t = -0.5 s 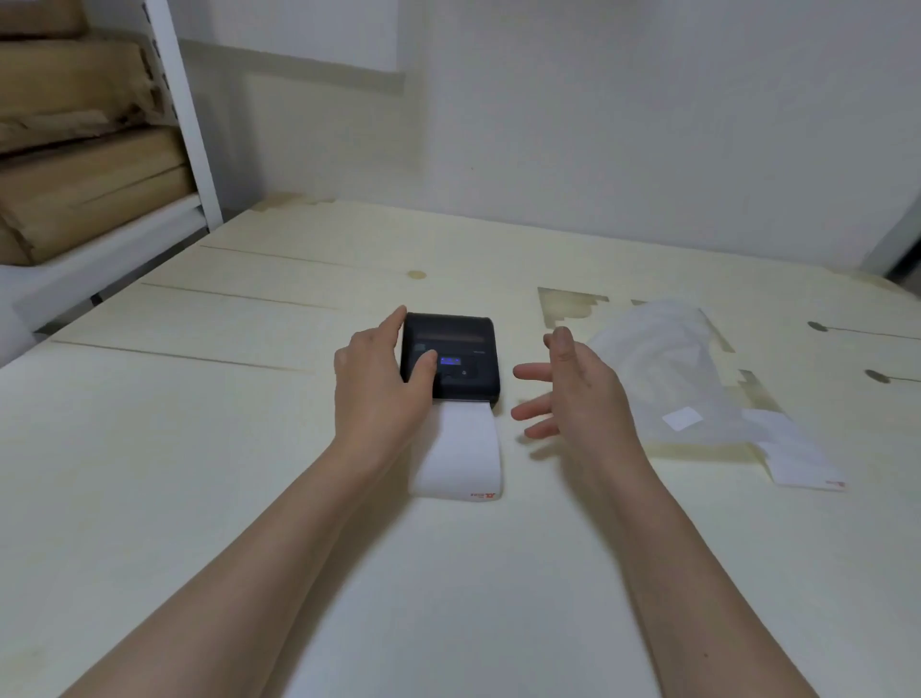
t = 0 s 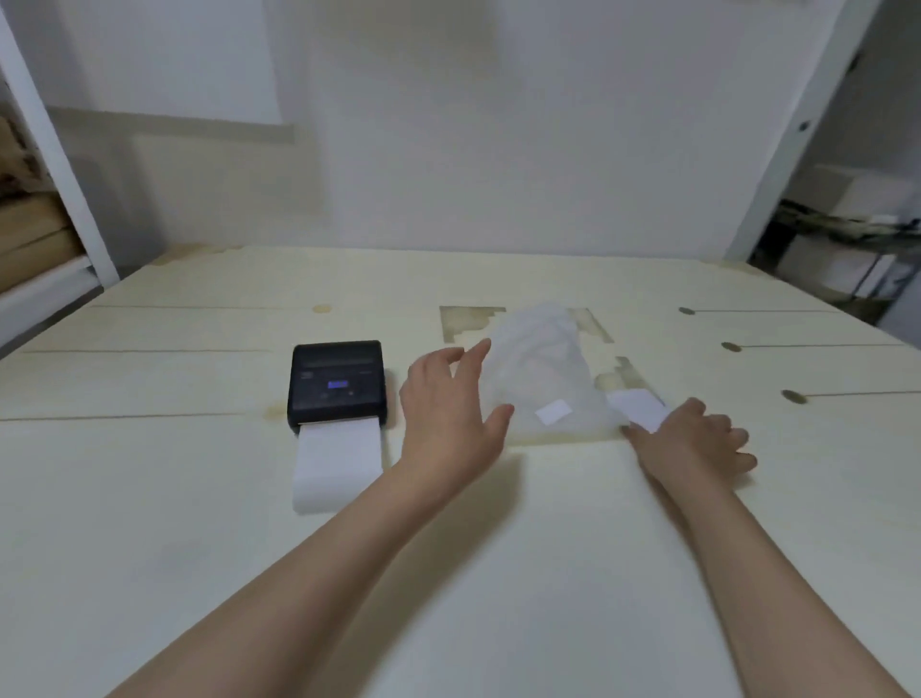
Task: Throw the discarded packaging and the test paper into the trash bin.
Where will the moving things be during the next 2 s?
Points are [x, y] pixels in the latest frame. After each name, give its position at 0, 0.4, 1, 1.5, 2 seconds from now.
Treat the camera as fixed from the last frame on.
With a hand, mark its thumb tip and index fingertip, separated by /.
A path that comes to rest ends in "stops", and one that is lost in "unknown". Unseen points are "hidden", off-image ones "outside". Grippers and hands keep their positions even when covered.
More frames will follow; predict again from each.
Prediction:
translucent white plastic bag: [544, 371] [544, 371] [718, 481] outside outside
white test paper slip: [643, 412] [648, 372] [785, 492] outside outside
left hand: [505, 399]/[480, 334] [511, 396]/[465, 348] [734, 417]/[620, 365] outside outside
right hand: [630, 424]/[689, 424] [681, 377]/[669, 409] [833, 504]/[839, 482] outside outside

